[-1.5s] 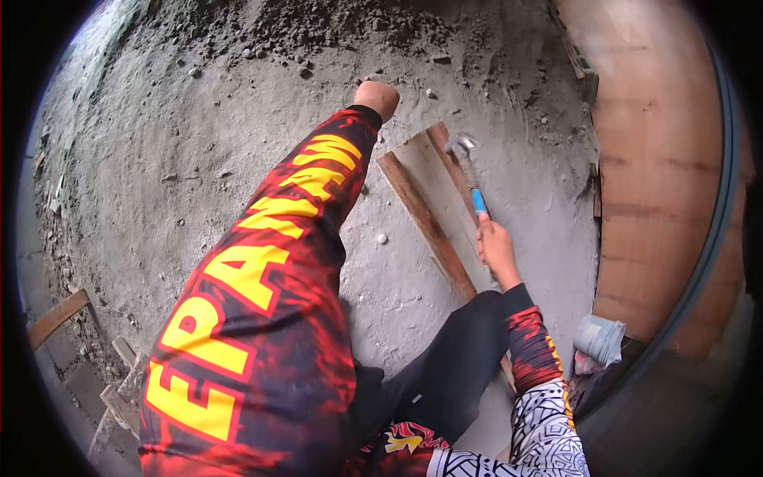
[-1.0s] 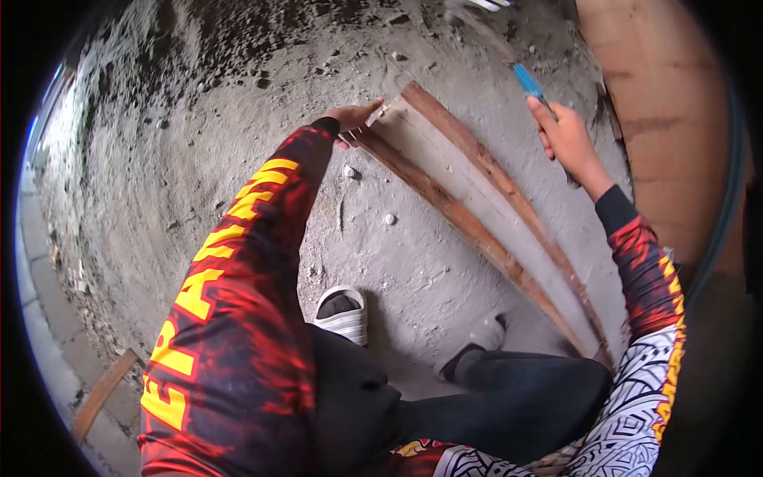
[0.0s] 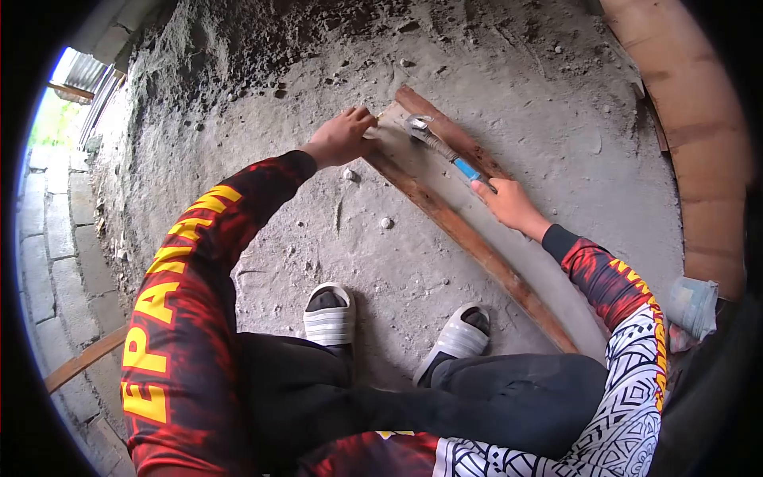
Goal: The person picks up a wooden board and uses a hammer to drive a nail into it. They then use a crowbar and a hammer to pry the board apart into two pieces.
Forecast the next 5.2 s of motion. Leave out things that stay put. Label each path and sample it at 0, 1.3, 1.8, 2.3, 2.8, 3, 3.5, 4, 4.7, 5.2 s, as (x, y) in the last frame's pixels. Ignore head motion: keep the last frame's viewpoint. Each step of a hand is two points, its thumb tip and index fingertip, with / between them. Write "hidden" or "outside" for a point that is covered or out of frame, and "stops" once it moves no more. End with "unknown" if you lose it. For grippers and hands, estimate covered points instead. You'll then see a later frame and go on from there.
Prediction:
claw hammer with blue-banded handle: (461, 165) (461, 141) (468, 142) (461, 149) (459, 159) (458, 159) (496, 59) (451, 133) (489, 86) (463, 155)
long wooden board with two side rails: (501, 227) (491, 220) (487, 219) (471, 214) (468, 214) (471, 215) (481, 211) stops
left hand: (379, 140)/(374, 118) (360, 153)/(361, 132) (357, 155)/(361, 134) (353, 159)/(364, 138) (358, 159)/(374, 142) (369, 169)/(382, 148) (362, 159)/(370, 143) (358, 160)/(365, 144) (357, 156)/(367, 139) (363, 161)/(373, 140)
right hand: (475, 181)/(496, 197) (485, 153)/(488, 172) (493, 153)/(484, 183) (470, 165)/(480, 191) (470, 174)/(482, 198) (469, 175)/(482, 198) (472, 104)/(483, 116) (468, 174)/(482, 174) (489, 128)/(498, 139) (476, 192)/(483, 195)

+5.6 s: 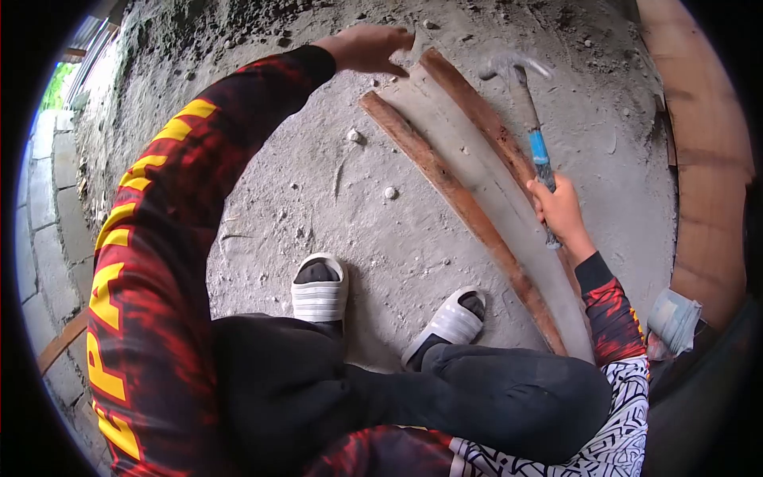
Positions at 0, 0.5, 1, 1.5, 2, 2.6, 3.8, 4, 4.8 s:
claw hammer with blue-banded handle: (536, 142) (503, 179) (503, 183) (506, 177) (504, 177) (506, 178) (502, 177) (503, 181) (501, 186)
left hand: (402, 70)/(408, 45) (430, 78)/(448, 62) (436, 76)/(443, 61) (395, 57)/(391, 46) (388, 100)/(373, 91) (391, 90)/(377, 86) (376, 117)/(386, 96) (377, 114)/(388, 93) (366, 117)/(394, 87)
right hand: (531, 180)/(540, 192) (516, 211)/(525, 211) (514, 210)/(523, 212) (513, 204)/(519, 203) (509, 206)/(515, 205) (509, 205)/(517, 211) (510, 209)/(520, 213) (507, 209)/(518, 214) (506, 206)/(514, 208)

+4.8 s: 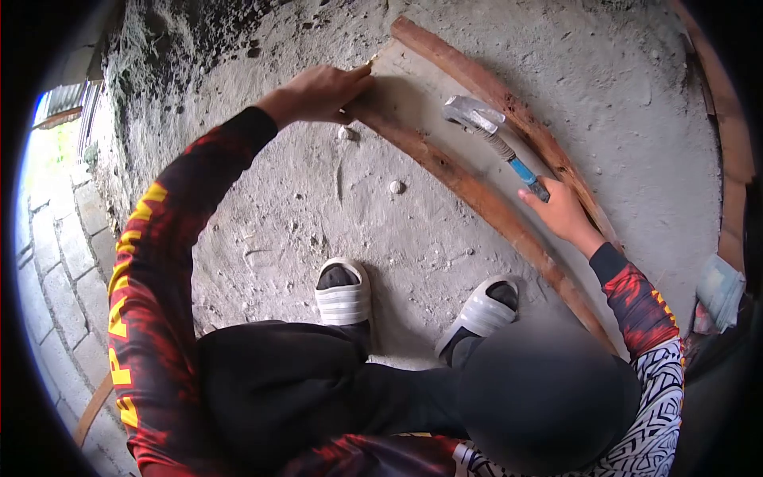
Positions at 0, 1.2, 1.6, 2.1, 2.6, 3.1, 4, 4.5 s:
claw hammer with blue-banded handle: (516, 165) (511, 172) (541, 171) hidden hidden hidden hidden outside
long wooden board with two side rails: (515, 181) (515, 172) (542, 203) stops
left hand: (345, 116)/(367, 74) (338, 114)/(354, 80) (272, 322)/(257, 294) unknown
right hand: (523, 190)/(536, 189) (524, 186)/(537, 189) (569, 213)/(579, 209) unknown

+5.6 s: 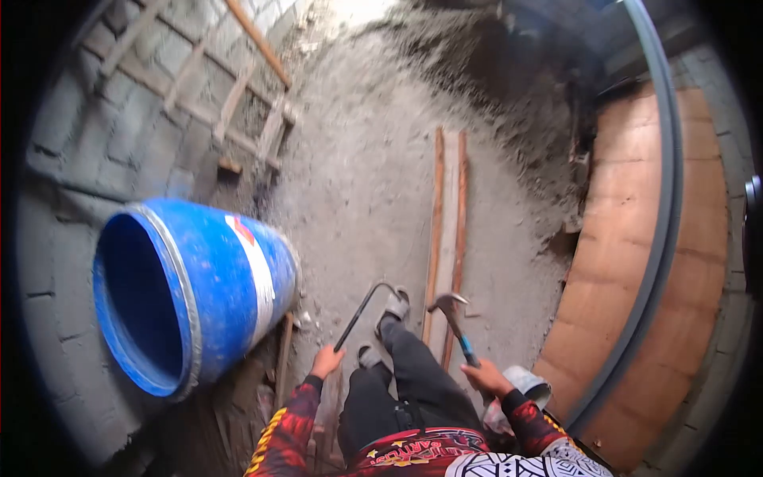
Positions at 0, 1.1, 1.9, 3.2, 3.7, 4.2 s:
claw hammer with blue-banded handle: (463, 340) hidden (545, 127) (490, 128) (472, 114) (481, 124)
black crowbar: (356, 315) (361, 162) (448, 106) (422, 120) (419, 116) (423, 124)
left hand: (343, 348)/(336, 350) (359, 158)/(343, 165) (459, 94)/(452, 106) (418, 102)/(409, 101) (413, 97)/(405, 96) (418, 105)/(410, 103)
right hand: (462, 365)/(471, 371) (516, 302)/(515, 313) (543, 131)/(548, 136) (489, 128)/(493, 132) (465, 116)/(468, 118) (470, 122)/(469, 125)

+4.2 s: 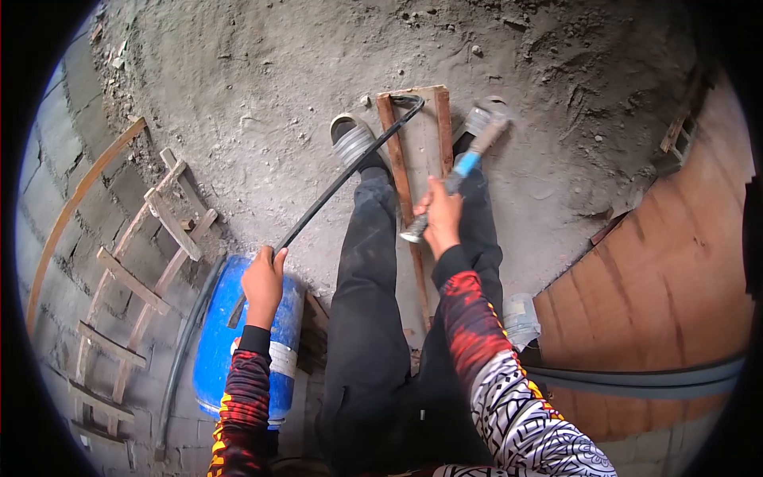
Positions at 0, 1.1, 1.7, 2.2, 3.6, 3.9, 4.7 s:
claw hammer with blue-banded handle: (466, 165) (502, 158) (495, 154) (448, 153) (457, 160) (561, 163) (434, 150)
black crowbar: (324, 197) (337, 181) (346, 182) (343, 187) (336, 190) stops
left hand: (283, 249)/(270, 258) (288, 240)/(272, 253) (297, 243)/(281, 259) (299, 245)/(283, 261) (294, 250)/(279, 266) stops
right hand: (431, 174)/(429, 183) (478, 173)/(478, 187) (471, 175)/(477, 188) (425, 179)/(431, 189) (433, 180)/(440, 190) (525, 152)/(526, 166) (413, 174)/(420, 183)

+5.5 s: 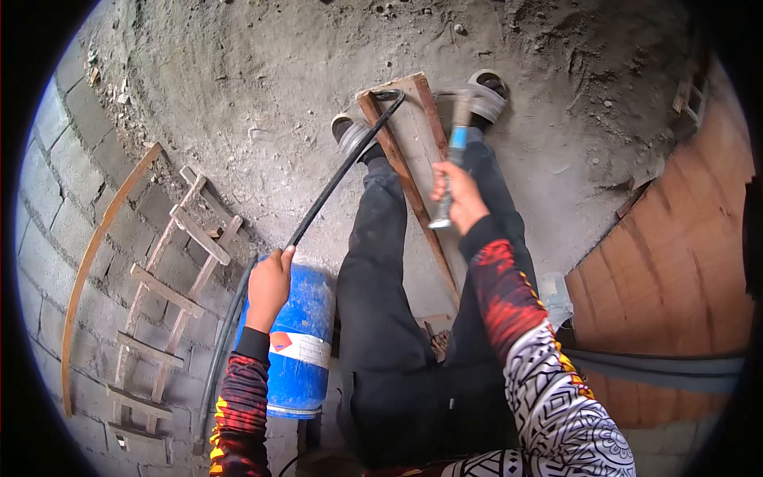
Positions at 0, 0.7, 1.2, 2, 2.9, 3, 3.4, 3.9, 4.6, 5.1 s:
claw hammer with blue-banded handle: (459, 140) (477, 146) (425, 147) (477, 160) (482, 199) (481, 195) (430, 179) (462, 163) (452, 171) (457, 175)
black crowbar: (325, 193) (326, 193) (320, 195) (317, 196) (302, 216) (301, 215) (343, 236) (405, 225) (446, 235) (446, 237)
left hand: (290, 248)/(281, 264) (289, 246)/(282, 262) (284, 245)/(278, 262) (282, 245)/(276, 260) (255, 293)/(267, 294) (245, 293)/(262, 300) (307, 324)/(324, 331) (386, 341)/(403, 345) (446, 341)/(458, 343) (446, 341)/(453, 332)
right hand: (436, 161)/(442, 172) (452, 169)/(458, 179) (406, 175)/(413, 181) (452, 185)/(460, 194) (453, 217)/(456, 230) (451, 213)/(453, 226) (433, 186)/(419, 208) (462, 168)/(447, 190) (453, 178)/(438, 201) (445, 182)/(442, 200)

